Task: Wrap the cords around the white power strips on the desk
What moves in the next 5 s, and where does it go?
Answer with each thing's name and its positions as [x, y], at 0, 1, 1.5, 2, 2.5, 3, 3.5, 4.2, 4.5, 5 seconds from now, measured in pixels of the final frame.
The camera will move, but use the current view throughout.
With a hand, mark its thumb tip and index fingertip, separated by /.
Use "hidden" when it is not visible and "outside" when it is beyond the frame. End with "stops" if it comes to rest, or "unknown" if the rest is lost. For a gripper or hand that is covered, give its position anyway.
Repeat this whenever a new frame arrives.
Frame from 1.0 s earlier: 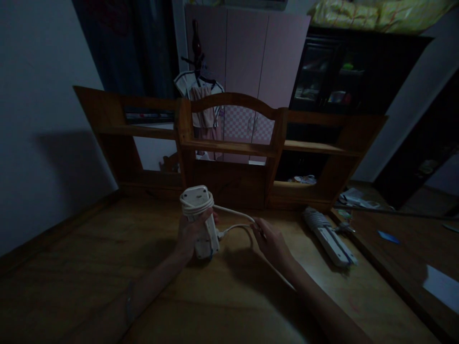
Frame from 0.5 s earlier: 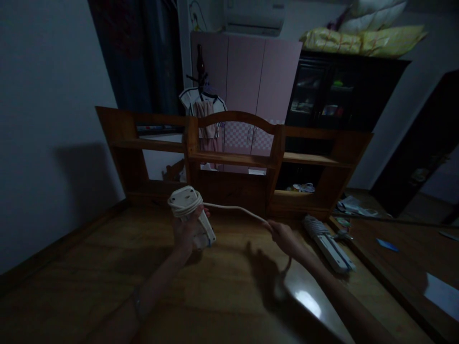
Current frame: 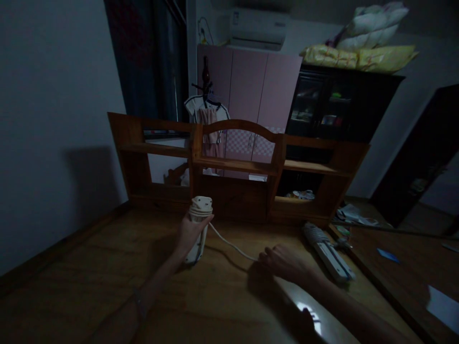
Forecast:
white power strip with cord: [197, 230] [223, 253] [224, 260] [230, 266] [227, 254] [213, 233] [218, 234] [225, 230] [222, 245] [228, 250]
left hand: [211, 216]/[202, 210] [233, 266]/[238, 242] unknown
right hand: [264, 261]/[266, 263] [252, 270]/[243, 265] [242, 226]/[246, 225] [249, 231]/[255, 237] [247, 236]/[257, 250] [250, 243]/[248, 245] [247, 250]/[246, 257] [243, 261]/[236, 273] [242, 261]/[237, 277] [259, 248]/[260, 262]

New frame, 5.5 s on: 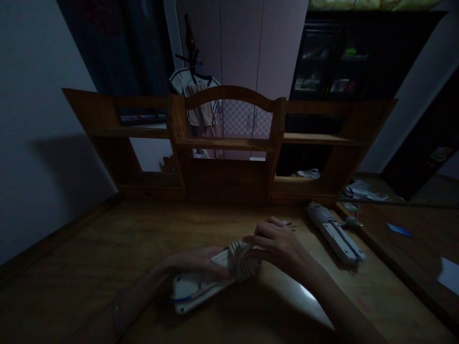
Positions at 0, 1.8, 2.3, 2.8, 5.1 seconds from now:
white power strip with cord: [216, 276] [215, 250] [219, 242] [221, 245] [230, 252]
left hand: [228, 276]/[239, 264] [222, 229]/[229, 242] [222, 219]/[235, 240] [222, 223]/[235, 238] [222, 231]/[234, 234]
right hand: [246, 256]/[246, 247] [240, 249]/[233, 237] [241, 231]/[233, 236] [245, 229]/[240, 220] [234, 240]/[237, 229]

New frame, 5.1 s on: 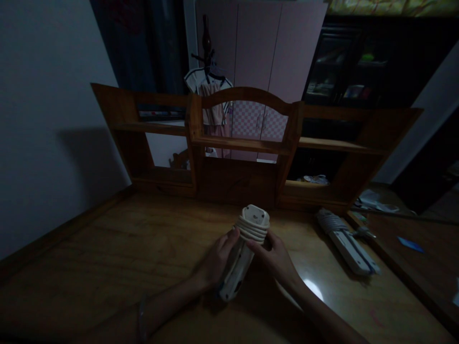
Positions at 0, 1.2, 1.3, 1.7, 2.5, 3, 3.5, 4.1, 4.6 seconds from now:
white power strip with cord: [243, 251] [245, 243] [247, 248] [253, 249] [253, 250] [256, 247] [295, 245] [310, 248] [320, 247]
left hand: [236, 230]/[246, 234] [245, 265]/[234, 238] [243, 272]/[234, 244] [241, 258]/[244, 229] [242, 266]/[256, 260] [249, 259]/[252, 227] [296, 219]/[292, 218] [319, 229]/[298, 205] [324, 236]/[323, 209]
right hand: [249, 240]/[250, 230] [246, 266]/[248, 240] [245, 271]/[247, 238] [267, 248]/[260, 230] [270, 254]/[257, 247] [260, 254]/[259, 229] [298, 224]/[292, 220] [332, 237]/[319, 233] [328, 239]/[320, 228]

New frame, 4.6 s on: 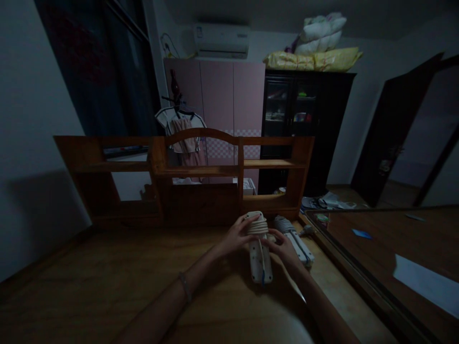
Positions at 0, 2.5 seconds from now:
left hand: [259, 238]/[258, 217] [270, 234]/[251, 219]
right hand: [264, 240]/[263, 233] [274, 240]/[271, 231]

